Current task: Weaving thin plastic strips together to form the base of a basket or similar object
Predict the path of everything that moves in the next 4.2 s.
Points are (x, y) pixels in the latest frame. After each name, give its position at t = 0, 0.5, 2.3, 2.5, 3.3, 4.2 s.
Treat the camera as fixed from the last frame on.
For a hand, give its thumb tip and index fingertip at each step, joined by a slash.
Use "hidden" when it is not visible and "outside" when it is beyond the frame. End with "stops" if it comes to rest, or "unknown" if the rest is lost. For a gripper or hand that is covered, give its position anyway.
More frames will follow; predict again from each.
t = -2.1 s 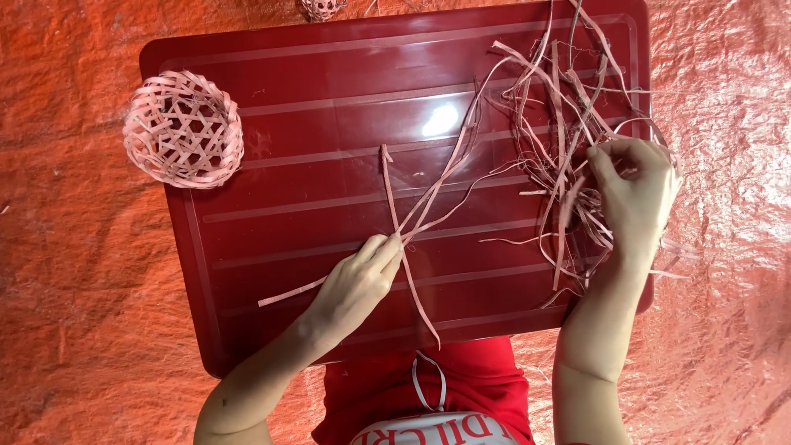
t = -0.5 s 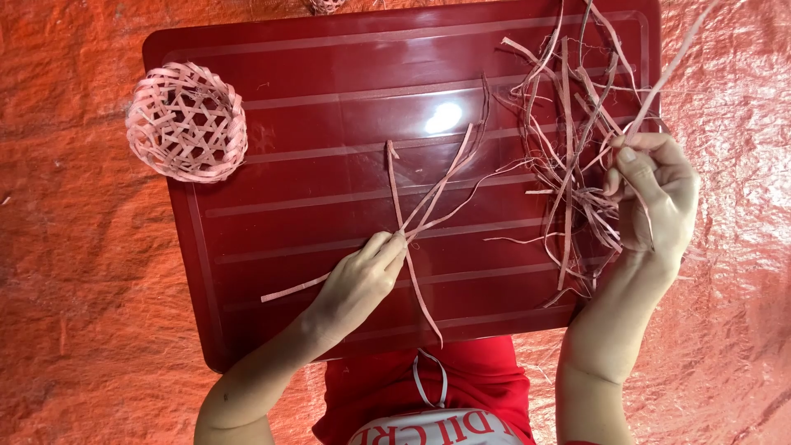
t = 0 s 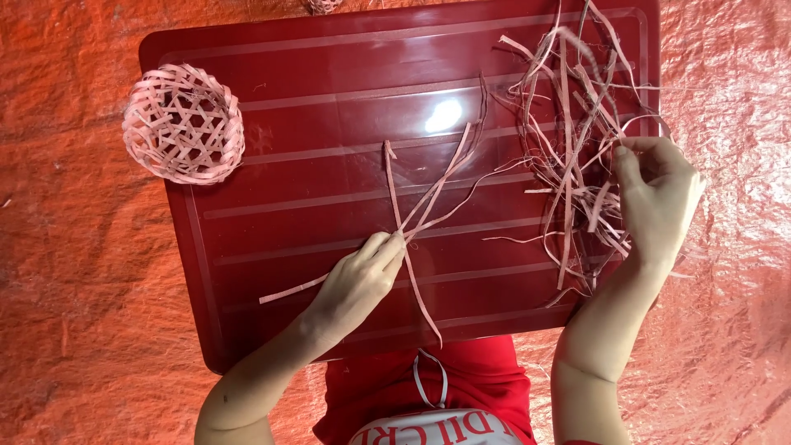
pink plastic strip: (618, 140) (622, 141) hidden (580, 227) (476, 157) (487, 143)
right hand: (620, 154)/(616, 148) (629, 154)/(626, 147) (753, 313)/(754, 306) (606, 235)/(598, 225) (482, 162)/(477, 155) (484, 149)/(479, 138)

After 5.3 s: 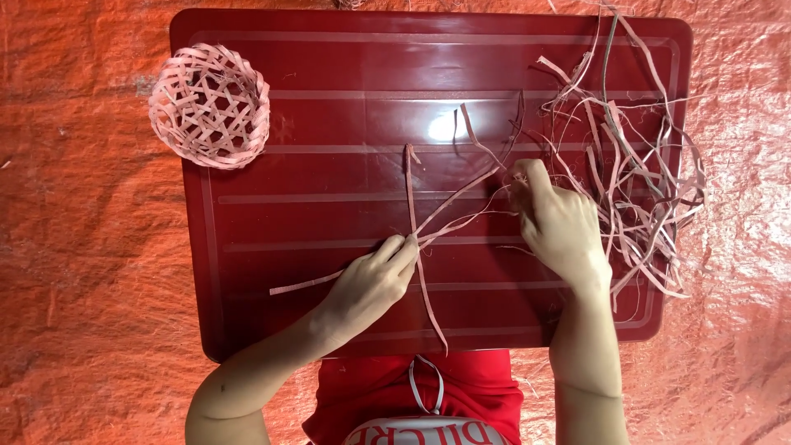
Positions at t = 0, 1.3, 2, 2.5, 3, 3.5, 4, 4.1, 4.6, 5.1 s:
pink plastic strip: (513, 179) (467, 231) (445, 243) (465, 249) (458, 236) (444, 241) stops
right hand: (524, 193)/(520, 175) (467, 228)/(477, 241) (450, 242)/(457, 255) (483, 253)/(488, 249) (463, 243)/(470, 239) (446, 253)/(453, 247) (446, 253)/(455, 249) (446, 253)/(454, 248) (472, 251)/(474, 247) (679, 261)/(693, 252)

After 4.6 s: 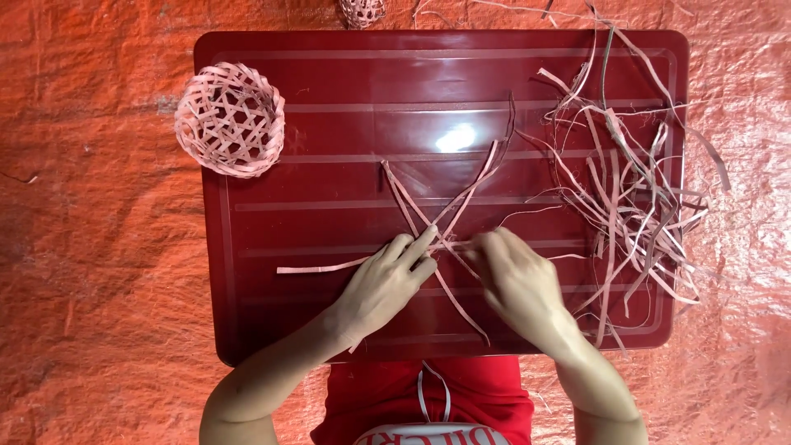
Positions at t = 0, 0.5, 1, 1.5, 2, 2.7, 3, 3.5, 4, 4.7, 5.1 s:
left hand: (420, 260)/(421, 261) (411, 269)/(422, 267) (423, 253)/(421, 262) (420, 259)/(422, 262) (422, 259)/(430, 234) (421, 255)/(424, 248) (418, 257)/(421, 251) (415, 257)/(418, 253) (419, 259)/(421, 252) (427, 259)/(443, 225) (424, 269)/(442, 225)
right hand: (480, 257)/(482, 253) (685, 264)/(698, 255) (471, 249)/(467, 241) (467, 281)/(460, 258) (461, 279)/(452, 255) (460, 278)/(450, 257) (458, 281)/(448, 258) (456, 279)/(447, 258) (439, 272)/(449, 257) (436, 271)/(444, 259) (435, 271)/(441, 259)

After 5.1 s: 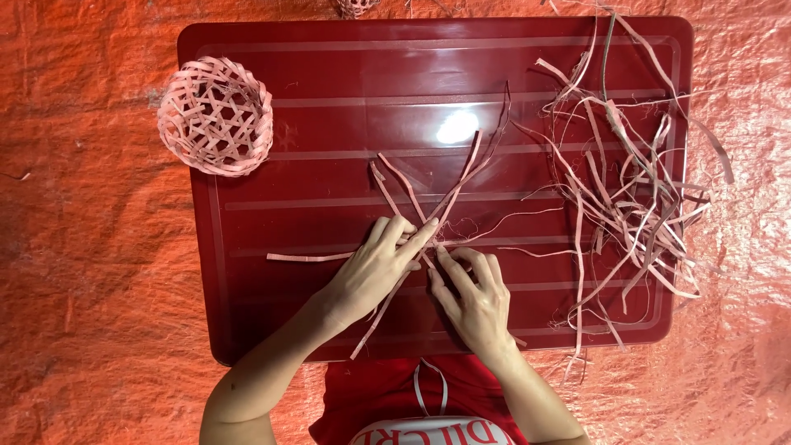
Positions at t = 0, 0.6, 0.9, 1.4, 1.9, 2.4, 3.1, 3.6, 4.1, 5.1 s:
long pink plastic strip: (580, 211) (580, 211) (580, 211) (580, 211) (580, 211) (580, 211) (580, 211) (580, 211) (580, 211) (595, 152)
left hand: (419, 265)/(437, 220) (421, 269)/(435, 224) (420, 268)/(435, 224) (420, 268)/(434, 224) (422, 268)/(435, 226) (423, 271)/(435, 228) (417, 257)/(433, 235) (408, 262)/(431, 233) stops
right hand: (430, 268)/(436, 255) (430, 266)/(437, 232) (429, 265)/(435, 232) (429, 263)/(437, 230) (429, 266)/(441, 247) (430, 264)/(436, 250) (431, 263)/(436, 249) (451, 288)/(461, 253) (592, 275)/(616, 281) (650, 282)/(651, 279)

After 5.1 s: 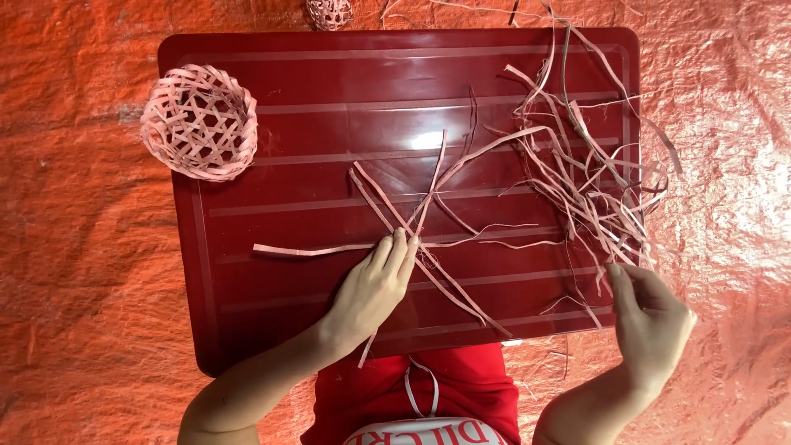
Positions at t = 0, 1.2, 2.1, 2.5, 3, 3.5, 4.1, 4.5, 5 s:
tapered pink plastic strip: hidden hidden hidden hidden (657, 186) (697, 173) (527, 174) (478, 197) (470, 188)
right hand: (616, 268)/(616, 265) (478, 226)/(480, 222) (612, 230)/(620, 225) (623, 209)/(628, 207) (658, 190)/(659, 196) (695, 176)/(700, 169) (556, 198)/(526, 170) (466, 199)/(470, 203) (458, 193)/(458, 193)

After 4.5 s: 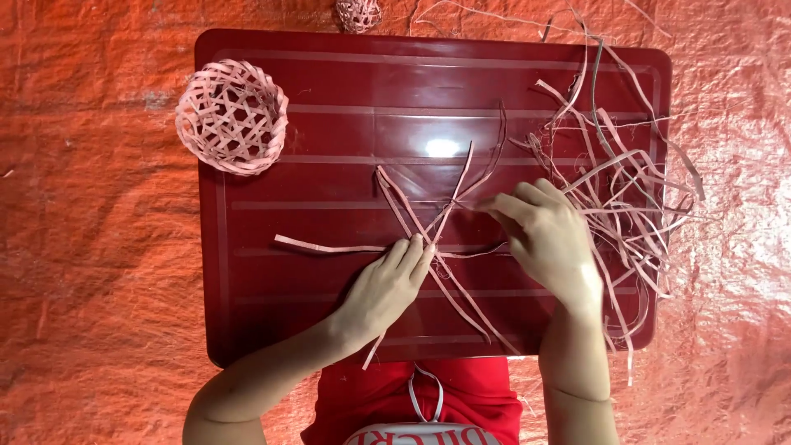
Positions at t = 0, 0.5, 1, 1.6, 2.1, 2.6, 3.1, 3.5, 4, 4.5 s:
tapered pink plastic strip: (501, 208) (491, 198) (484, 210) (475, 220) (478, 221) (480, 218) (484, 226) (460, 230) (439, 233) (434, 235)
left hand: (412, 260)/(434, 239) (408, 262)/(429, 246) (410, 266)/(428, 250) (419, 270)/(424, 252) (420, 273)/(428, 254) (419, 271)/(432, 252) (416, 269)/(432, 251) (417, 272)/(431, 254) stops
right hand: (489, 209)/(492, 213) (479, 202)/(478, 203) (475, 216)/(476, 215) (465, 221)/(463, 219) (456, 225)/(455, 222) (447, 226)/(446, 226) (516, 224)/(521, 222) (485, 230)/(485, 220) (459, 238)/(462, 229) (465, 236)/(459, 229)

